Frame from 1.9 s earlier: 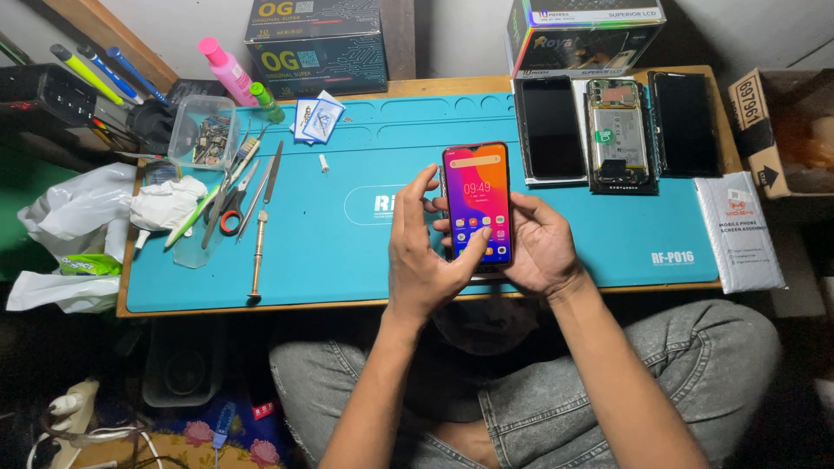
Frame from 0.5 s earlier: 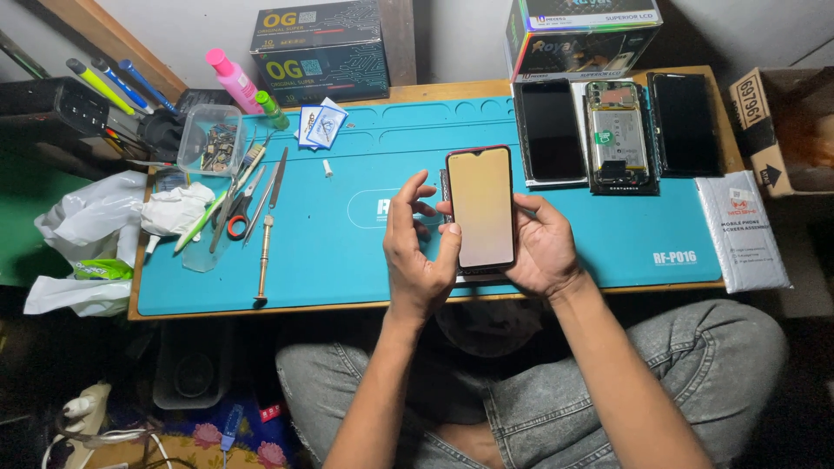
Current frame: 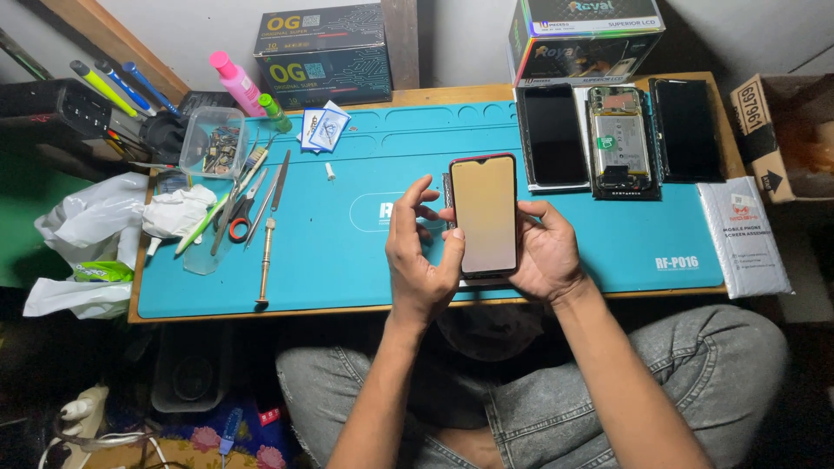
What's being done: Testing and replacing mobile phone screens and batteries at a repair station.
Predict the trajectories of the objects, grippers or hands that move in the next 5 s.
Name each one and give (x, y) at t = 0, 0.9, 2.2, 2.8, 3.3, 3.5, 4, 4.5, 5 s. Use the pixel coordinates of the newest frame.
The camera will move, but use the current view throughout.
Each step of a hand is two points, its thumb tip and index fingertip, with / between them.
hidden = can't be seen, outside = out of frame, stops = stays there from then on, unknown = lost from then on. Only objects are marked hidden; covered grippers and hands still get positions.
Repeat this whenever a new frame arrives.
left hand: (457, 230)/(429, 176) (461, 226)/(429, 173) (507, 257)/(449, 170) (504, 252)/(447, 174) (482, 240)/(428, 172) (462, 240)/(428, 173) (481, 235)/(432, 173) (375, 213)/(375, 181) (358, 213)/(372, 186)

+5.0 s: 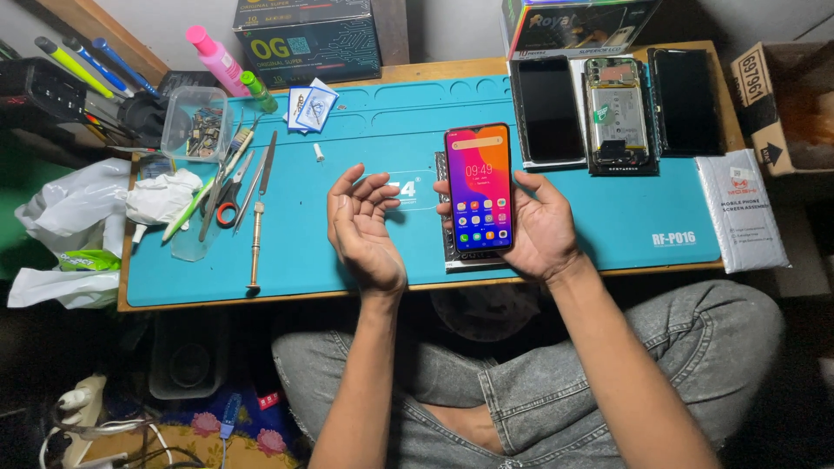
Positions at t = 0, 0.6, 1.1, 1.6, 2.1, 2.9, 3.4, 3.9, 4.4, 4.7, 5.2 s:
red smartphone with lit colorful screen: (480, 188) (477, 190) (479, 190) (475, 189) (477, 188) (479, 187) (512, 165) (539, 193) (481, 183) (482, 185) (474, 192)
left hand: (346, 195)/(359, 165) (353, 196)/(368, 167) (362, 195)/(374, 168) (467, 213)/(418, 149) (463, 216)/(428, 151) (475, 224)/(458, 163) (445, 209)/(438, 160) (449, 203)/(449, 181) (434, 198)/(441, 176) (436, 199)/(440, 175) (441, 200)/(440, 175)
right hand: (522, 170)/(465, 167) (517, 172)/(462, 168) (516, 171)/(465, 167) (512, 170)/(463, 165) (511, 170)/(463, 167) (520, 174)/(482, 167) (553, 155)/(498, 137) (586, 164)/(530, 156) (516, 164)/(472, 157) (515, 167)/(476, 158) (512, 174)/(470, 166)

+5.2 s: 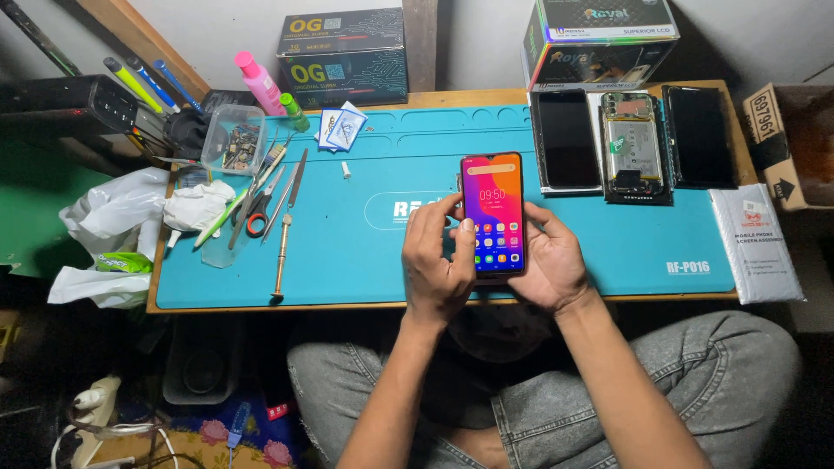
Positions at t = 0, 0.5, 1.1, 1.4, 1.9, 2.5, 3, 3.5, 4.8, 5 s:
red smartphone with lit colorful screen: (493, 214) (494, 213) (492, 214) (493, 215) (493, 215) (493, 222) (341, 374) (270, 466) outside outside
left hand: (465, 219)/(463, 195) (464, 222)/(465, 195) (462, 220)/(461, 195) (464, 220)/(463, 197) (465, 221)/(464, 198) (425, 240)/(430, 215) (275, 446)/(287, 414) outside outside outside
right hand: (529, 198)/(490, 189) (532, 201)/(493, 196) (529, 207)/(491, 196) (528, 204)/(485, 193) (528, 204)/(486, 195) (521, 211)/(473, 198) (342, 355)/(316, 358) (264, 444)/(247, 450) outside outside

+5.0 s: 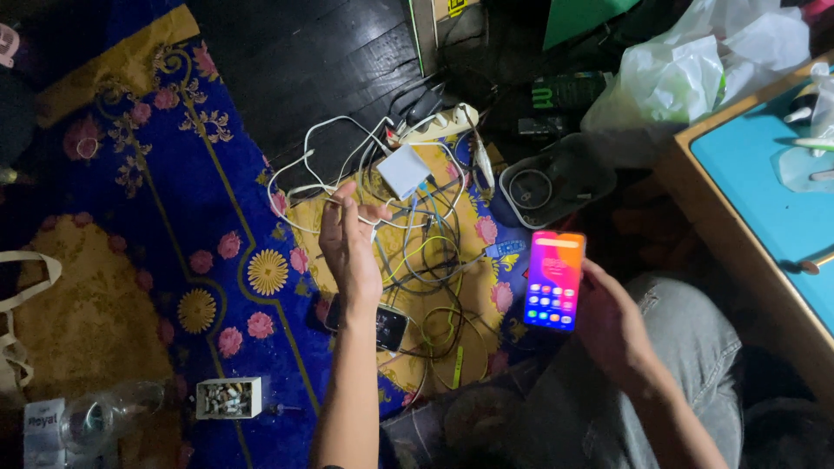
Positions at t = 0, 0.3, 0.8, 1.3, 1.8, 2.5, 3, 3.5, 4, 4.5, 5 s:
red smartphone with lit colorful screen: (554, 281) (506, 298) (500, 305) stops
white USB charging cable: (341, 199) (368, 209) (461, 238) (517, 208) (530, 263) (494, 242) (472, 212) (457, 205) (454, 200) (459, 211) (460, 218)
left hand: (349, 197)/(354, 184) (370, 204)/(379, 190) (459, 242)/(473, 238) (505, 301)/(507, 296) (412, 198)/(384, 162) (418, 185)/(378, 153) (422, 176)/(383, 153) stops
right hand: (598, 264)/(562, 257) (527, 273)/(508, 280) (508, 277)/(515, 283) (533, 235)/(519, 233) (534, 238)/(524, 238) (493, 220)/(491, 227) (462, 187)/(466, 196) (450, 170)/(454, 167) (445, 162)/(445, 159) (446, 170)/(453, 166) (447, 171)/(450, 166)

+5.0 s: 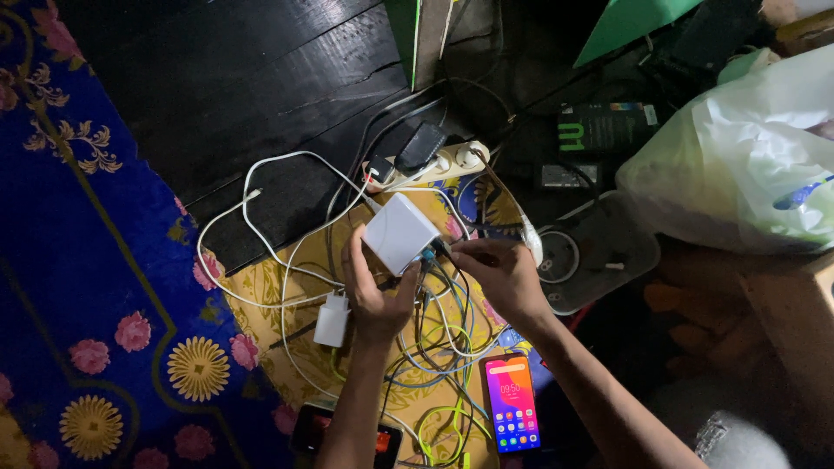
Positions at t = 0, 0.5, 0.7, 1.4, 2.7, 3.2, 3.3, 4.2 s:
white USB charging cable: (467, 326) (474, 321) (476, 316) (475, 319) (466, 328) (466, 329) (465, 330) (456, 368)
right hand: (450, 260)/(452, 249) (452, 262)/(454, 252) (460, 253)/(459, 247) (451, 262)/(455, 248) (456, 248)/(457, 251) (456, 241)/(454, 247) (455, 240)/(454, 245) (467, 293)/(470, 259)

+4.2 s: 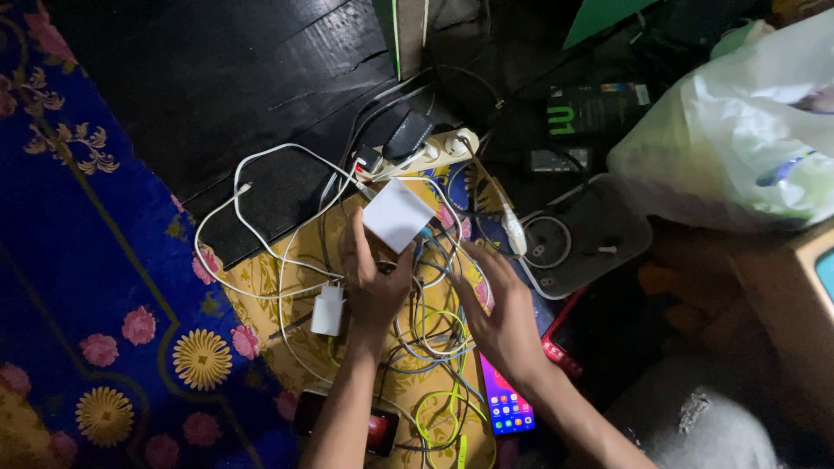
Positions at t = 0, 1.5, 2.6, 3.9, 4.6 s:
red smartphone with lit colorful screen: (506, 393) (506, 393) (500, 382) outside outside
white USB charging cable: (446, 349) (421, 329) hidden outside outside
white multi-port USB charging hub: (396, 215) (403, 178) stops
left hand: (414, 242)/(363, 208) (351, 248)/(350, 253) unknown
right hand: (455, 277)/(459, 244) (493, 393)/(472, 368) (477, 417)/(536, 362) outside outside

